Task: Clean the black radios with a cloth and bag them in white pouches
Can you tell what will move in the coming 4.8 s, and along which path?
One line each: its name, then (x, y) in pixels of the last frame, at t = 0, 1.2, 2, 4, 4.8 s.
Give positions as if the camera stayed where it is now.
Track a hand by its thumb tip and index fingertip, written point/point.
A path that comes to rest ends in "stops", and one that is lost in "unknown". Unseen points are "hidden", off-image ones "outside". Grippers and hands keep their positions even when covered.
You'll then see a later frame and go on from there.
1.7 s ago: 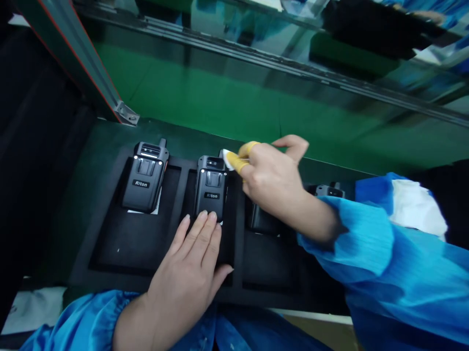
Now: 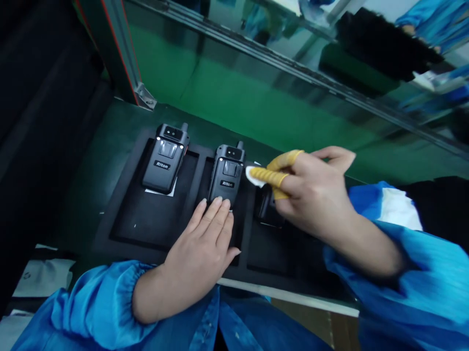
small white wiping cloth: (254, 175) (164, 131) (167, 170) (350, 258) (390, 214)
left hand: (238, 242)/(234, 214) (174, 212)/(169, 189) (175, 212)/(170, 189) unknown
right hand: (275, 179)/(258, 186) (177, 126)/(178, 143) (178, 165)/(185, 179) (373, 276)/(350, 260) (423, 230)/(384, 218)

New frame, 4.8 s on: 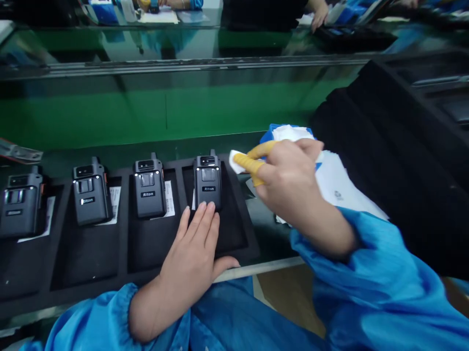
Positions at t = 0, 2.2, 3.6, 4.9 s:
small white wiping cloth: (235, 162) (289, 169) (163, 160) (123, 161)
left hand: (240, 257)/(218, 215) (177, 243)/(173, 218) (159, 240)/(159, 218) (110, 247)/(111, 220)
right hand: (253, 164)/(239, 166) (289, 173)/(298, 185) (168, 164)/(173, 173) (124, 161)/(135, 167)

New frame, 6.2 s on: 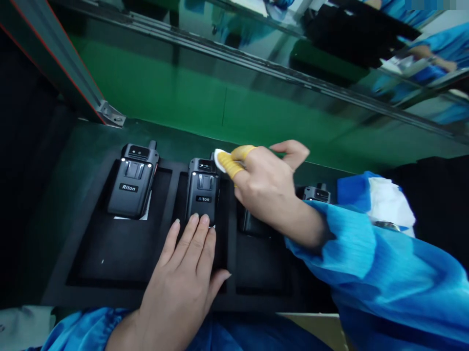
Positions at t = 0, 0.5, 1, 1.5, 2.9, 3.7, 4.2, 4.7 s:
small white wiping cloth: (219, 160) (204, 168) (222, 182) (227, 191) (164, 145) (131, 155) (116, 185) (236, 176)
left hand: (224, 262)/(214, 231) (223, 261)/(214, 231) (222, 262)/(212, 230) (220, 265)/(209, 234) (148, 239)/(141, 216) (148, 241)/(141, 216) (148, 241)/(141, 216) (145, 244)/(139, 215)
right hand: (234, 164)/(225, 170) (220, 169)/(215, 178) (235, 185)/(230, 193) (241, 194)/(239, 202) (177, 147)/(184, 164) (153, 154)/(163, 168) (135, 180)/(147, 187) (255, 185)/(236, 181)

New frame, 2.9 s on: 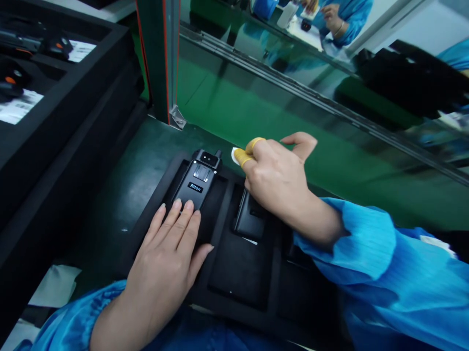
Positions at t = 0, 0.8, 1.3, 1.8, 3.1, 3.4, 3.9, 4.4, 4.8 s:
black radio: (198, 182) (198, 182) (198, 182) (198, 182) (199, 176) (206, 165) (194, 168) stops
black radio: (251, 218) (251, 218) (251, 218) (251, 218) (251, 218) (251, 218) (251, 218) (251, 218) (260, 209)
black radio: hidden hidden hidden hidden (359, 257) (394, 255) (390, 255) (365, 246) (367, 245)
small white wiping cloth: (235, 155) (204, 157) (194, 182) (309, 198) (405, 328) stops
left hand: (205, 238)/(199, 215) (205, 240)/(199, 215) (204, 240)/(199, 215) (198, 242)/(199, 214) (207, 210)/(187, 161) (197, 176)/(203, 176) (173, 173)/(199, 179) (183, 205)/(165, 160) (262, 242)/(255, 187)
right hand: (243, 158)/(239, 174) (222, 160)/(219, 174) (210, 182)/(206, 189) (326, 215)/(298, 205) (330, 275)/(378, 256) (400, 276)/(384, 258) (412, 278)/(391, 268) (379, 288)/(367, 257) (317, 271)/(349, 228)

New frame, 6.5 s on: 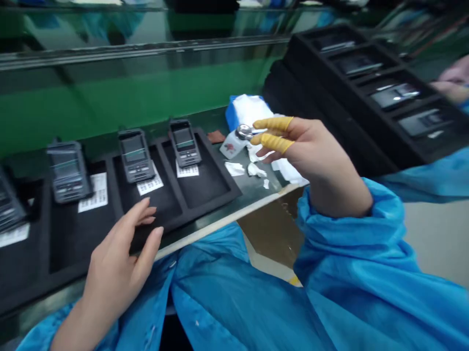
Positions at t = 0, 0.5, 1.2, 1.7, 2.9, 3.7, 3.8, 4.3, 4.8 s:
crumpled white cloth: (256, 171) (264, 156) (179, 154) (183, 149) (183, 163) (135, 166) (124, 143) (128, 143) (148, 179)
left hand: (157, 228)/(147, 199) (208, 202)/(200, 186) (229, 206)/(202, 173) (228, 203)/(204, 174) (212, 197)/(202, 189) (182, 207)/(159, 188) (181, 208)/(159, 189) (184, 209)/(160, 191) (182, 208)/(160, 193)
right hand: (255, 143)/(249, 132) (269, 160)/(259, 157) (186, 146)/(188, 158) (192, 145)/(191, 156) (193, 157)/(191, 168) (142, 159)/(146, 166) (135, 146)/(142, 156) (141, 138)/(146, 150) (156, 171)/(159, 180)

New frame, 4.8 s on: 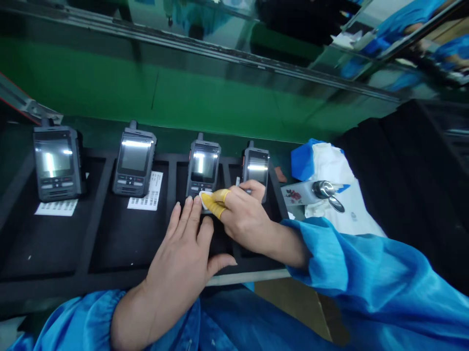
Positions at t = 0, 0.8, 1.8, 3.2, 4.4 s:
crumpled white cloth: (204, 200) (212, 171) (133, 140) (136, 174) (68, 140)
left hand: (236, 255)/(208, 219) (153, 233)/(155, 221) (161, 227)/(153, 204) (161, 227)/(152, 206) (100, 226)/(88, 201)
right hand: (220, 197)/(211, 202) (227, 184)/(208, 183) (144, 152)/(145, 159) (142, 176)/(147, 184) (76, 145)/(88, 157)

